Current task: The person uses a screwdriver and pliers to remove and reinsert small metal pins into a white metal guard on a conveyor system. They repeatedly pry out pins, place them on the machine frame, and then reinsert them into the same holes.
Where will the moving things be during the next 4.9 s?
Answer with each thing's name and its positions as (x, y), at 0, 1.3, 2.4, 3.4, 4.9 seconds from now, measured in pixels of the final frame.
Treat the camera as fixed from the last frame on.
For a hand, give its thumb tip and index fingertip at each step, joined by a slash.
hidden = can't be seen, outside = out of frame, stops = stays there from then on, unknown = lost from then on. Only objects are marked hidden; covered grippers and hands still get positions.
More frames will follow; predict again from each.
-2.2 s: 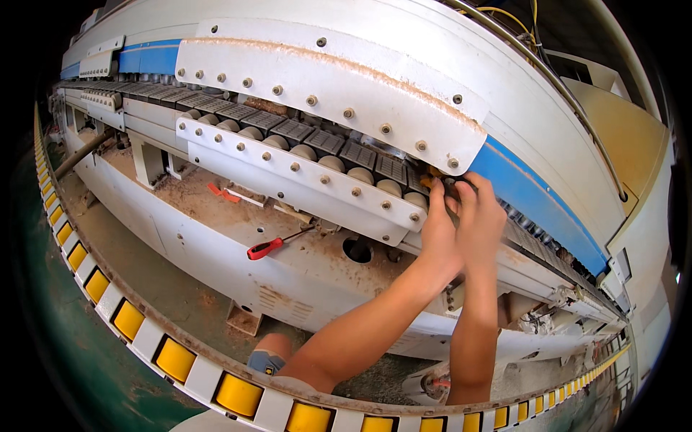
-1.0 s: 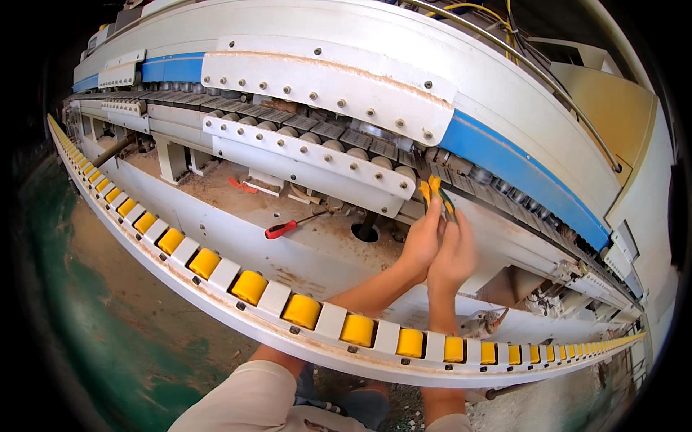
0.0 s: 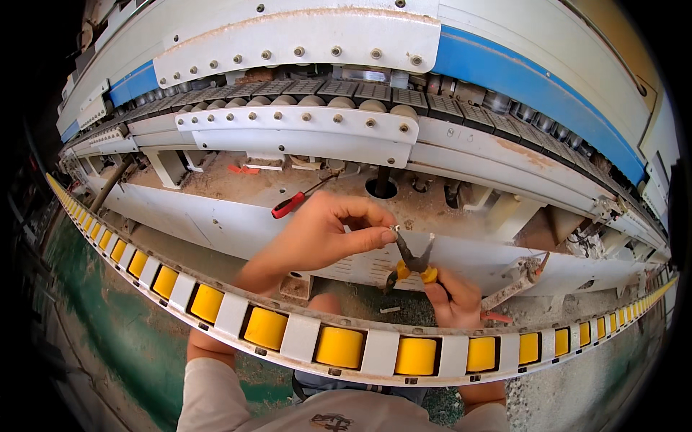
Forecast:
yellow-handled pliers: (414, 266) (274, 343) (280, 362) (302, 333) hidden
left hand: (386, 242)/(387, 231) (222, 342)/(224, 344) (239, 352)/(243, 348) (122, 343)/(127, 337) (286, 332)/(287, 320)
right hand: (422, 284)/(426, 264) (281, 330)/(293, 345) (289, 355)/(294, 360) (313, 330)/(318, 333) (303, 293)/(304, 275)

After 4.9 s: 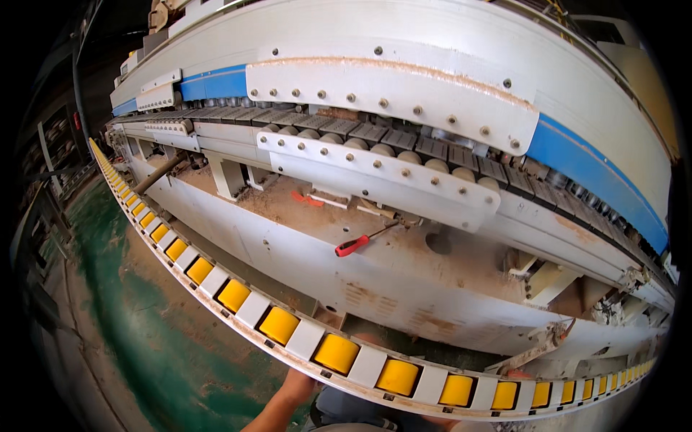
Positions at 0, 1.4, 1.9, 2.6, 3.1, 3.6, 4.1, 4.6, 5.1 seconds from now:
red-handled screwdriver: (361, 241) (513, 194) (497, 176) hidden hidden hidden (481, 174) (504, 173) (526, 173)
left hand: (319, 365)/(321, 353) (355, 240)/(346, 249) (354, 233)/(342, 230) (383, 218)/(383, 214) (504, 203)/(519, 164) (498, 197)/(512, 173) (493, 193)/(514, 162) (525, 188)/(524, 172) (529, 196)/(525, 180)
right hand: (353, 333)/(355, 315) (516, 211)/(519, 195) (510, 189)/(506, 180) (520, 176)/(514, 177) (512, 172)/(510, 171) (508, 188)/(497, 184) (512, 166)/(497, 165) (512, 151)/(516, 152) (528, 170)/(524, 175)

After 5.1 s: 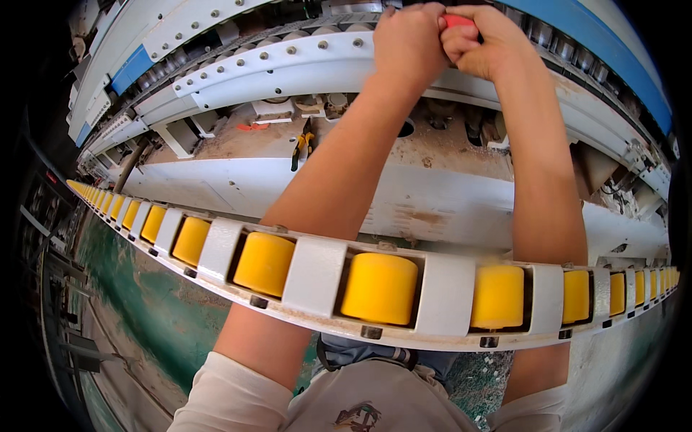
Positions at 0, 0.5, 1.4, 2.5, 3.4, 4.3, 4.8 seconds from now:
red-handled screwdriver: (454, 22) (433, 51) hidden hidden (422, 214) (311, 317) (367, 275)
left hand: (451, 34)/(437, 17) (423, 46)/(427, 17) (433, 29)/(418, 2) (438, 51)/(418, 26) (324, 217)/(325, 212) (321, 276)/(322, 286) (414, 271)/(406, 272)
right hand: (442, 8)/(436, 13) (430, 25)/(423, 33) (419, 3)/(425, 19) (425, 24)/(435, 40) (425, 233)/(431, 203) (430, 298)/(430, 295) (468, 369)/(467, 368)

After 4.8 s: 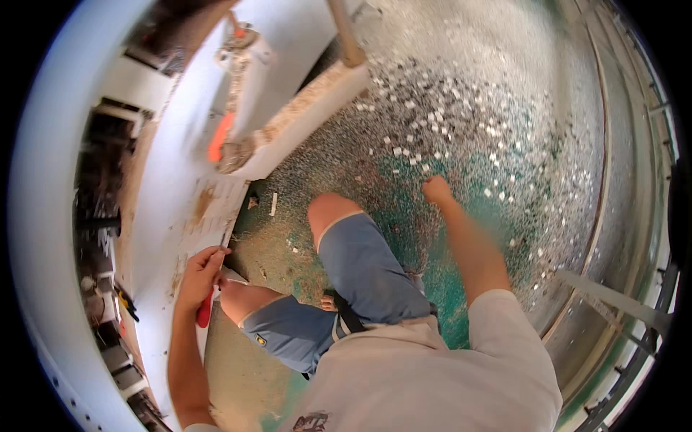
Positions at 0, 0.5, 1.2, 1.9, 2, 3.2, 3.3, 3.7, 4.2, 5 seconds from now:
red-handled screwdriver: (206, 303) (199, 268) (171, 369) (140, 373) (140, 373) (260, 233) (269, 223) (268, 248) (272, 228) (286, 269)
small white plastic strip: (274, 203) (274, 203) (292, 196) hidden hidden (273, 237) (276, 233) (279, 222) (279, 217) (311, 201)
left hand: (220, 254)/(227, 255) (232, 220)/(233, 227) (163, 319)/(170, 317) (123, 323)/(130, 328) (121, 322)/(128, 326) (272, 238)/(280, 245) (272, 231)/(282, 241) (274, 229)/(274, 231) (271, 227)/(275, 230) (277, 226)/(288, 234)
right hand: (422, 182)/(423, 182) (402, 182)/(401, 178) (298, 210)/(295, 200) (337, 189)/(336, 185) (340, 189)/(337, 184) (279, 224)/(288, 233) (281, 221)/(289, 230) (283, 210)/(292, 221) (286, 209)/(286, 207) (296, 199)/(288, 188)

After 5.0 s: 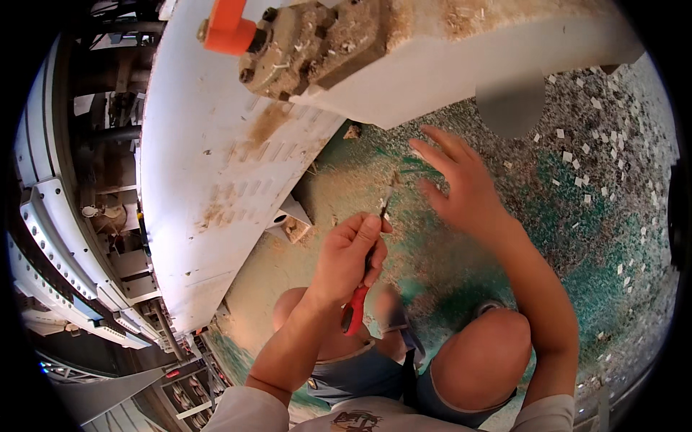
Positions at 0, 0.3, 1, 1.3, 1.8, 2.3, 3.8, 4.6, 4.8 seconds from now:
red-handled screwdriver: (360, 292) (350, 313) (250, 305) (187, 292) (84, 254) hidden hidden hidden hidden
small white plastic strip: (433, 173) (449, 169) (449, 169) (449, 169) (449, 169) (449, 169) hidden hidden hidden
left hand: (376, 216)/(389, 232) (399, 241)/(404, 263) (317, 308)/(327, 308) (239, 296)/(253, 284) (31, 230)/(36, 211) unknown
right hand: (425, 179)/(419, 154) (422, 236)/(428, 232) (374, 313)/(375, 294) (345, 247)/(348, 226) (138, 253)/(126, 195) unknown

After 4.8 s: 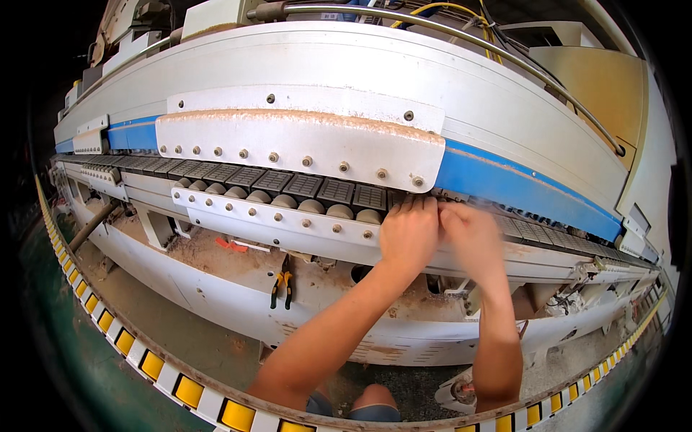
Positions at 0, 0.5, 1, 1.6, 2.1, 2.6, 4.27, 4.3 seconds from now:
red-handled screwdriver: hidden hidden hidden (445, 240) (442, 213) hidden (434, 231) (434, 232)
left hand: (430, 215)/(427, 211) (422, 221)/(422, 210) (424, 222)/(424, 211) (426, 222)/(423, 216) (438, 210)/(426, 207) (422, 226)/(422, 212) (418, 212)/(416, 199) (419, 212)/(417, 199)
right hand: (447, 212)/(441, 209) (437, 230)/(435, 220) (439, 233)/(436, 221) (447, 222)/(433, 223) (445, 201)/(446, 219) (426, 242)/(427, 225) (425, 225)/(425, 209) (426, 226)/(426, 211)

